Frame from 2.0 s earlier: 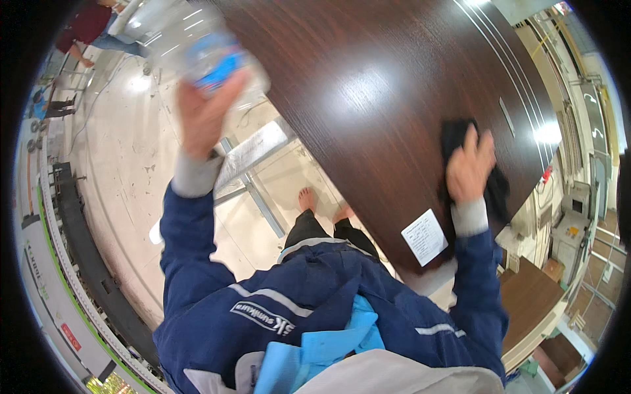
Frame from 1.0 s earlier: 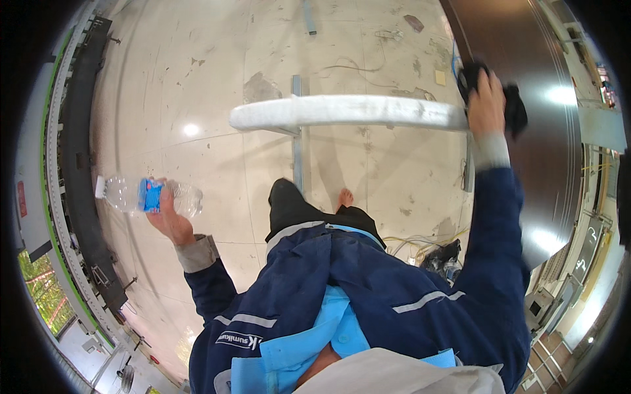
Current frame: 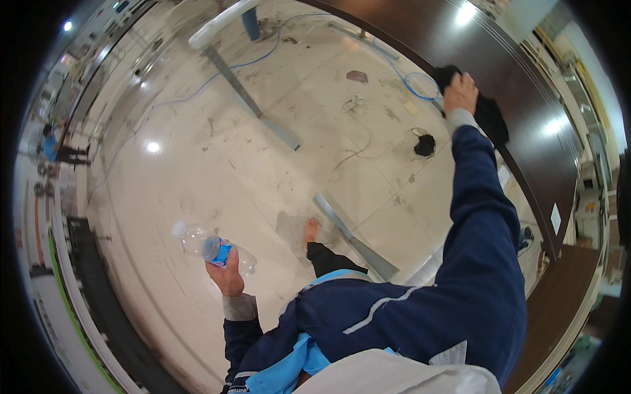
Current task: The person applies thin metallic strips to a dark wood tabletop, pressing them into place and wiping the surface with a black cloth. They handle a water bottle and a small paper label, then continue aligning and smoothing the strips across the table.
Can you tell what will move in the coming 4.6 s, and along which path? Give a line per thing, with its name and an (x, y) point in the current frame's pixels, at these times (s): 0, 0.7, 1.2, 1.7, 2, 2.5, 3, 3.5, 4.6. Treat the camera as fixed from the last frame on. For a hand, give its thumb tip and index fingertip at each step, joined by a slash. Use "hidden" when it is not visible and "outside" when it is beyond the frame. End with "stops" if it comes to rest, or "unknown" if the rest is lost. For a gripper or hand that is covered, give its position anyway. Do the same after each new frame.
clear plastic water bottle with blue label: (214, 249) (202, 99) (244, 1) outside outside outside outside outside outside
black cloth: (473, 103) (527, 199) (474, 40) (452, 43) (521, 82) (312, 0) (415, 20) (460, 64) (495, 151)
left hand: (231, 248)/(216, 237) (214, 102)/(209, 94) (255, 6)/outside outside outside outside outside outside outside
right hand: (449, 86)/(455, 75) (531, 185)/(536, 185) (450, 26)/(454, 31) (470, 41)/(473, 42) (509, 70)/(522, 86) outside (399, 25)/(409, 25) (448, 68)/(452, 70) (503, 138)/(496, 160)

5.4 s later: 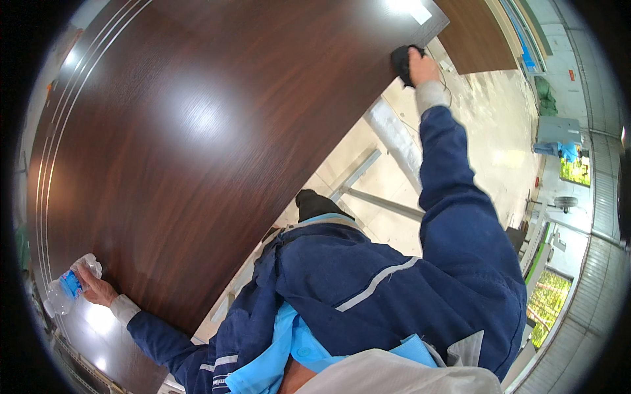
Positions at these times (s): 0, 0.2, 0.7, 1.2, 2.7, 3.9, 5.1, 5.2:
clear plastic water bottle with blue label: (72, 284) (75, 287) (115, 324) (170, 358) (276, 339) outside stops
black cloth: (405, 63) (430, 38) (329, 68) (219, 240) (117, 99) (66, 192) (69, 314) (109, 359)
left hand: (79, 264)/(75, 265) (81, 270)/(77, 268) (77, 256)/(75, 262) (178, 346)/(166, 349) (274, 327)/(268, 333) outside (209, 390)/(215, 393) (208, 390)/(215, 393)
right hand: (407, 48)/(415, 59) (432, 28)/(438, 37) (348, 86)/(335, 63) (249, 236)/(220, 249) (129, 110)/(118, 102) (71, 202)/(67, 182) (82, 325)/(74, 309) (122, 362)/(115, 354)

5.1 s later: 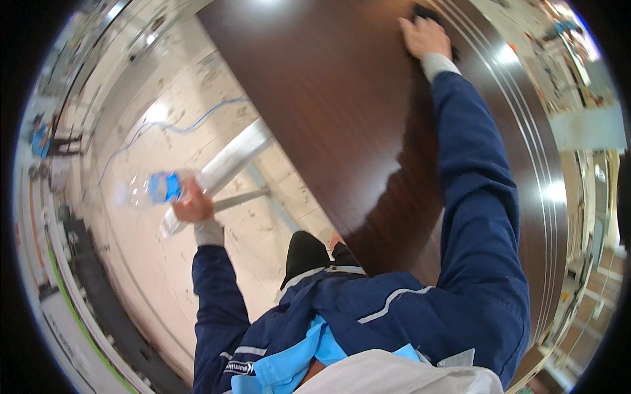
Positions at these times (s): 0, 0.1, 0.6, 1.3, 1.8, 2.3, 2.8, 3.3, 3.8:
clear plastic water bottle with blue label: (160, 188) (161, 187) (166, 190) (144, 235) (123, 245) (105, 158) (124, 72) outside hidden
black cloth: (430, 22) (331, 16) (249, 58) (315, 143) (241, 34) (183, 48) (225, 36) (213, 55) (206, 51)
left hand: (190, 177)/(180, 178) (192, 176)/(180, 179) (207, 176)/(183, 176) (182, 237)/(175, 220) (147, 244)/(143, 235) (124, 169)/(124, 158) (139, 86)/(143, 77) (191, 2)/outside outside
right hand: (405, 24)/(420, 28) (313, 40)/(326, 32) (232, 72)/(227, 59) (313, 161)/(315, 151) (235, 36)/(246, 31) (186, 28)/(195, 20) (221, 23)/(243, 20) (220, 37)/(230, 48) (215, 35)/(225, 46)

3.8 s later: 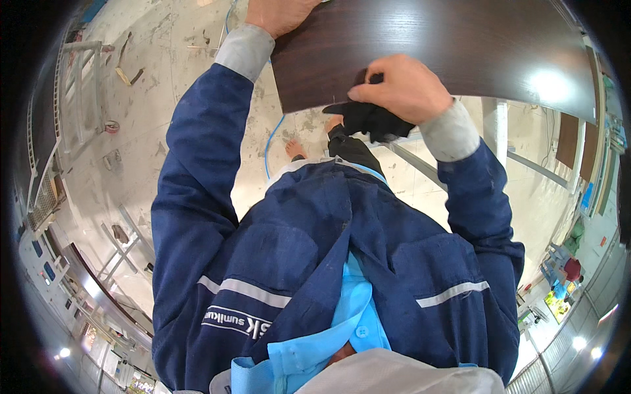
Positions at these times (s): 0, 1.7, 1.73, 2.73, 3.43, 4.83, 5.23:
black cloth: (373, 116) (406, 68) (394, 75) (440, 48) (517, 73) (572, 86) (570, 83)
left hand: outside outside outside (448, 51)/(451, 18) (516, 77)/(528, 65) (570, 88)/(572, 71) (570, 88)/(569, 70)
right hand: (355, 92)/(372, 89) (331, 41)/(360, 15) (296, 65)/(318, 28) (400, 229)/(398, 226) (435, 227)/(434, 226) (586, 71)/(589, 72) (580, 53)/(582, 55)

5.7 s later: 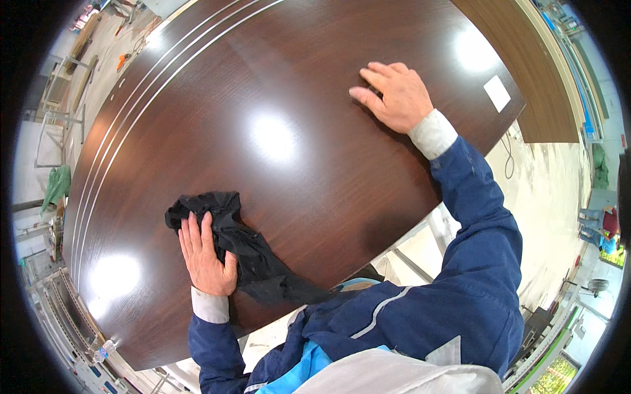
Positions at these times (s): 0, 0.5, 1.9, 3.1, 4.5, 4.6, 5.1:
black cloth: (237, 246) (246, 251) outside outside (135, 361) stops
small thin metal blade: (389, 72) (386, 127) (186, 389) (166, 389) (135, 373) stops
left hand: (226, 252)/(205, 214) (229, 254)/(207, 230) outside outside (132, 361)/(138, 351) stops
right hand: (355, 93)/(367, 73) (387, 117)/(392, 97) outside/(180, 392) (161, 388)/(161, 385) (142, 373)/(141, 372) stops

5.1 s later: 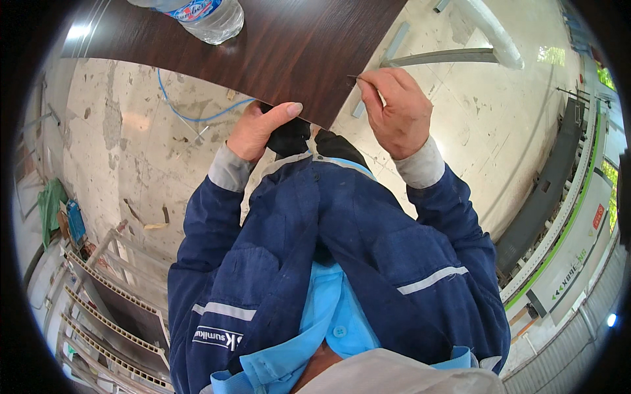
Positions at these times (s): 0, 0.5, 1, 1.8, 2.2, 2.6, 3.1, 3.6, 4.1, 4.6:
small thin metal blade: (355, 77) (354, 81) (353, 89) (353, 90) (351, 92) (359, 86) (348, 93) (344, 88) (357, 81) (361, 83)

